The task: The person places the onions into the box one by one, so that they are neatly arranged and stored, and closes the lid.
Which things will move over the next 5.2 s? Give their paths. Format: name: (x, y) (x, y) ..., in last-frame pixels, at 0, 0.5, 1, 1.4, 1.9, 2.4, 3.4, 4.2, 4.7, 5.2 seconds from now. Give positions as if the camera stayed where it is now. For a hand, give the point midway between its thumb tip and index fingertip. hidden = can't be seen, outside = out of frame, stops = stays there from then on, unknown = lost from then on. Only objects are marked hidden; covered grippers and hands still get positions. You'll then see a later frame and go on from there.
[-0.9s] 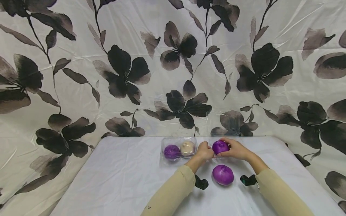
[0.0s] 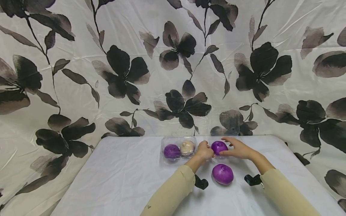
large purple onion: (223, 174) (223, 174) (223, 174) (223, 174) (223, 174) (225, 172) (236, 150) (237, 144) (234, 146) (234, 146)
right hand: (215, 145) (223, 148) (226, 158) (219, 168) (215, 171) (217, 169) (228, 149) (228, 143) stops

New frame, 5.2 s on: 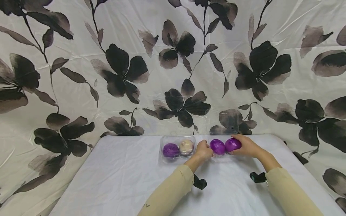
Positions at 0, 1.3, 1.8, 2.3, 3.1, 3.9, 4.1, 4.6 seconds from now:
clear hinged plastic box lid: (224, 122) (224, 123) (226, 124) (228, 132) (227, 137) (227, 142) stops
right hand: (225, 143) (232, 118) (238, 121) (240, 126) (240, 136) (242, 147) stops

